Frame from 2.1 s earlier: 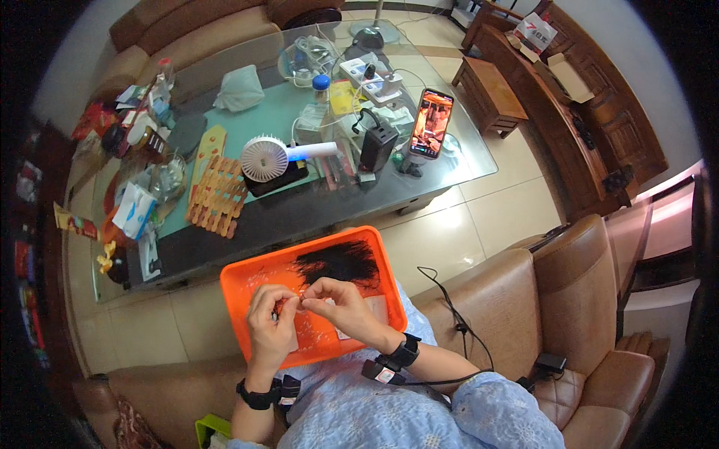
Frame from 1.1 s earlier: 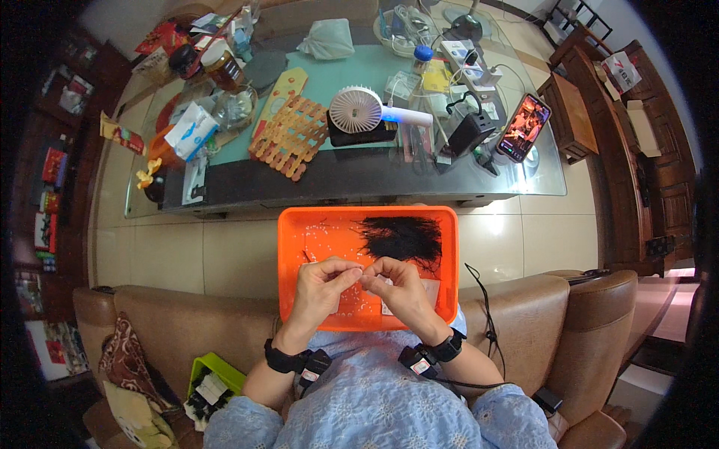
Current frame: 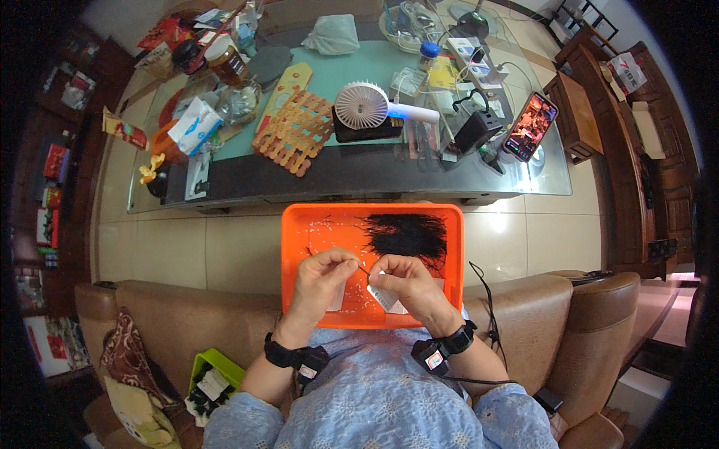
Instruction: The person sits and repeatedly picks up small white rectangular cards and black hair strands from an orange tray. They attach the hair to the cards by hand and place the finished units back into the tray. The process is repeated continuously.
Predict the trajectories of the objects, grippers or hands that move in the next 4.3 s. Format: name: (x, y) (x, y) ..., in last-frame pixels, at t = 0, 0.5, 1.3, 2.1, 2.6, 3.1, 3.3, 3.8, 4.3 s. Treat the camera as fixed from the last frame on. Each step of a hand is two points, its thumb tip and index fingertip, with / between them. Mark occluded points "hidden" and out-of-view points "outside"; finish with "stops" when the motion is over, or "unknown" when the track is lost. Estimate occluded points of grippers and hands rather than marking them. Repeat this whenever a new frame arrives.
small white printed card: (383, 296) (385, 299) (397, 289) (397, 277) (393, 276) (397, 275) (386, 288) (384, 296) (381, 288)
left hand: (353, 266)/(357, 261) (349, 275)/(351, 269) (362, 275)/(363, 279) (364, 277)/(364, 274) (363, 273)/(363, 271) (369, 267)/(364, 266) (366, 264)/(367, 262) stops
right hand: (372, 279)/(370, 279) (375, 283)/(371, 283) (376, 278)/(373, 270) (376, 276)/(377, 272) (376, 274)/(376, 268) (382, 267)/(384, 265) (382, 264)/(381, 266) (376, 270)/(375, 273) (377, 272)/(380, 267)

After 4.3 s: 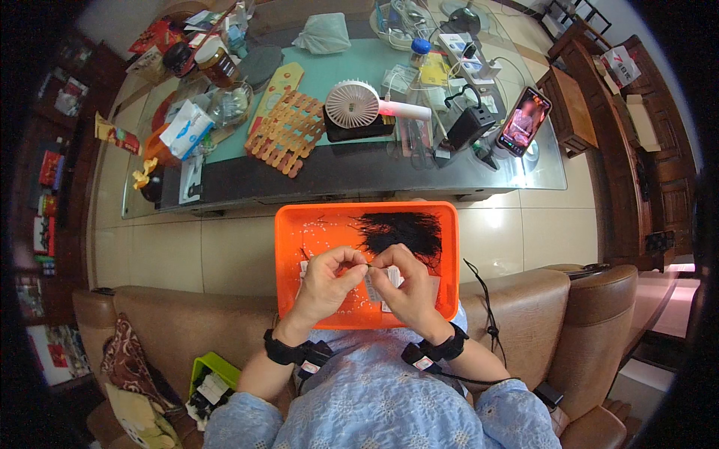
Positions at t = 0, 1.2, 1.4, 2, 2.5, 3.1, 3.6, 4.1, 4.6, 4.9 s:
small white printed card: (376, 287) (363, 300) (359, 294) (364, 307) (366, 305) (329, 295) (317, 292) hidden hidden hidden
small white printed card: hidden hidden hidden hidden hidden (389, 285) (391, 283) (362, 284) (357, 269) (358, 270)
thin black strand: (368, 266) (368, 274) (370, 270) (370, 271) (369, 274) (333, 274) hidden hidden hidden hidden
left hand: (363, 267)/(365, 264) (361, 276)/(363, 268) (362, 276)/(361, 260) (366, 283)/(360, 258) (367, 284)/(360, 263) (334, 281)/(328, 270) (386, 282)/(381, 268) (356, 273)/(355, 268) (350, 265)/(343, 250) (352, 268)/(345, 252)
right hand: (372, 271)/(375, 267) (373, 274)/(373, 271) (375, 269)/(377, 268) (376, 266)/(376, 265) (370, 276)/(370, 277) (386, 249)/(380, 248) (410, 253)/(409, 249) (404, 247)/(403, 243) (371, 270)/(375, 259) (367, 275)/(374, 256)

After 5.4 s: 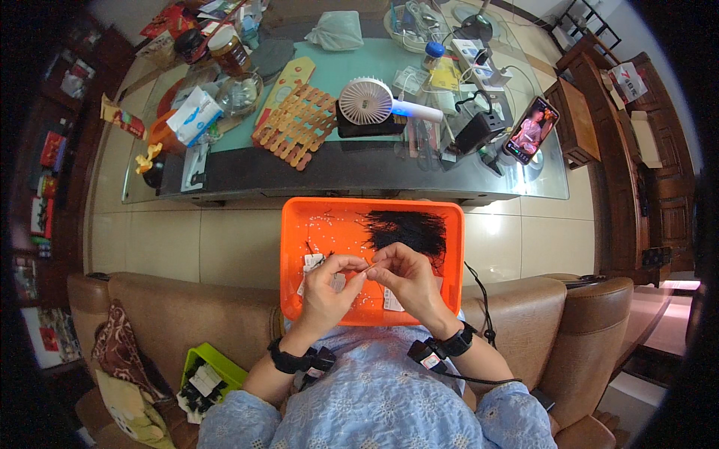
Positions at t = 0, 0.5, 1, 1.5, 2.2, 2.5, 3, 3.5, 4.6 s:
small white printed card: (339, 281) (365, 263) (362, 262) (359, 264) (369, 299) (372, 300) (379, 306) hidden (375, 298)
thin black strand: (372, 266) (368, 268) hidden hidden (350, 273) (348, 268) (353, 277) (353, 271) (362, 273)
left hand: (362, 273)/(361, 264) (354, 263)/(358, 262) (352, 267)/(356, 265) (353, 263)/(355, 265) (340, 268)/(342, 263) (334, 266)/(338, 255) (341, 277)/(340, 274) (351, 272)/(353, 275) (357, 278)/(355, 278)
right hand: (371, 270)/(374, 260) (374, 272)/(376, 268) (368, 272)/(368, 272) (366, 273)/(367, 273) (357, 281)/(354, 280) (361, 281)/(360, 281) (364, 281)/(357, 279) (364, 279)/(360, 270) (366, 276)/(363, 278)

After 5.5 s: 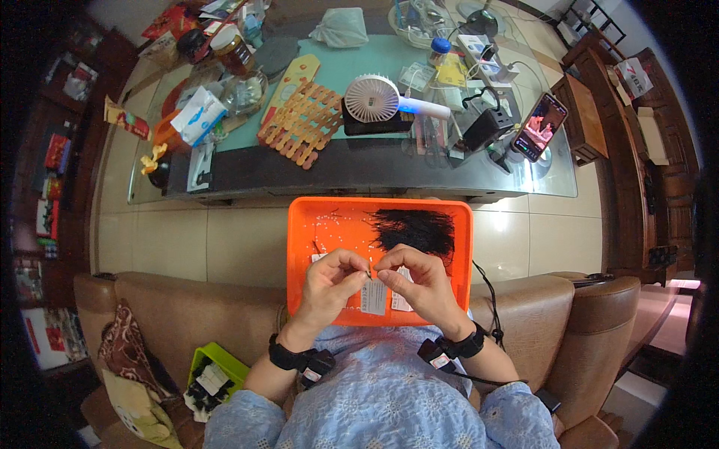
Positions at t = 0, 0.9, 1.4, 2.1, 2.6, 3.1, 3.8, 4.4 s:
small white printed card: (374, 295) (360, 304) (365, 307) (334, 291) (340, 292) (340, 292) (340, 292) hidden
small white printed card: hidden hidden hidden (401, 285) (400, 281) (392, 280) (365, 269) (374, 263)
thin black strand: (370, 272) (373, 273) (372, 275) (342, 267) hidden hidden hidden hidden
left hand: (362, 274)/(364, 267) (363, 279)/(357, 256) (367, 282)/(359, 259) (339, 276)/(334, 265) (393, 279)/(389, 259) (375, 279)/(371, 275) (354, 261)/(356, 257) (364, 255)/(361, 249)
right hand: (380, 278)/(379, 273) (382, 270)/(384, 267) (378, 275)/(380, 273) (394, 249)/(389, 252) (415, 237)/(412, 242) (412, 246)/(411, 243) (402, 243)/(399, 241) (399, 250)/(402, 247)

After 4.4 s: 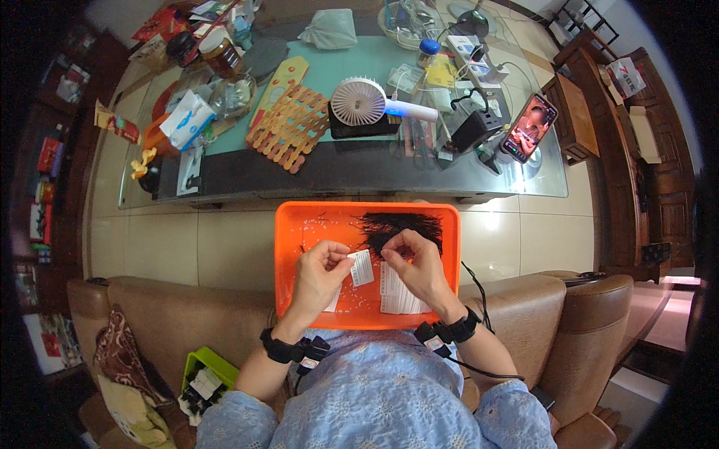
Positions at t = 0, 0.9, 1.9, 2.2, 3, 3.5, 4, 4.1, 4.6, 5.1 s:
small white printed card: (361, 267) (362, 260) (349, 292) (357, 290) (362, 292) (365, 293) (371, 300) (372, 299) (375, 294) (374, 293)
thin black strand: (379, 255) (367, 257) (360, 276) (361, 268) (355, 270) (350, 271) (350, 272) (351, 273) (357, 270) (351, 271)
left hand: (351, 259)/(348, 253) (354, 257)/(346, 245) (349, 259)/(358, 259) (355, 263)/(360, 261) (353, 265)/(359, 261) (339, 265)/(344, 261) (333, 266)/(342, 259) (333, 269)/(341, 263) (347, 273)/(346, 274) (348, 275)/(348, 278)
right hand: (387, 254)/(389, 251) (379, 264)/(383, 264) (380, 294)/(359, 285) (367, 274)/(368, 267) (363, 269)/(368, 267) (356, 278)/(353, 274) (362, 278)/(359, 279) (361, 277)/(358, 280) (365, 273)/(357, 271) (363, 280)/(361, 273)

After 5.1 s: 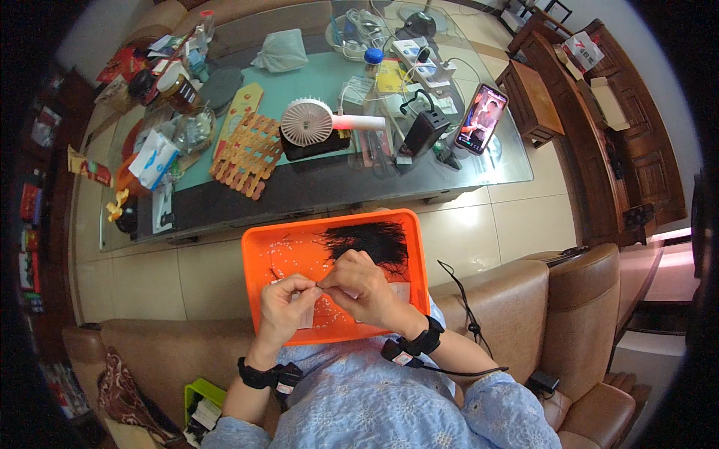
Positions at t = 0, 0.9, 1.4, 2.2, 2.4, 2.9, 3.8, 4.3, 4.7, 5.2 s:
small white printed card: (341, 304) (342, 302) (342, 307) (339, 305) (340, 307) (333, 310) (323, 309) (326, 313) (327, 316) (297, 311)
thin black strand: (318, 286) (325, 283) (324, 286) (328, 285) (330, 284) (333, 280) (331, 279) (334, 285) (335, 289) (303, 289)
left hand: (317, 290)/(317, 293) (316, 284)/(320, 284) (321, 291)/(321, 288) (322, 285)/(323, 277) (324, 288)/(325, 280) (326, 287)/(323, 267) (324, 285)/(330, 286) (329, 288)/(335, 289) (331, 291)/(334, 294) (294, 290)/(295, 288)
right hand: (330, 293)/(326, 287) (331, 283)/(331, 285) (327, 289)/(327, 290) (336, 284)/(335, 281) (333, 284)/(330, 284) (334, 276)/(336, 277) (340, 278)/(337, 276) (338, 284)/(336, 286) (339, 289)/(342, 284) (359, 258)/(355, 259)

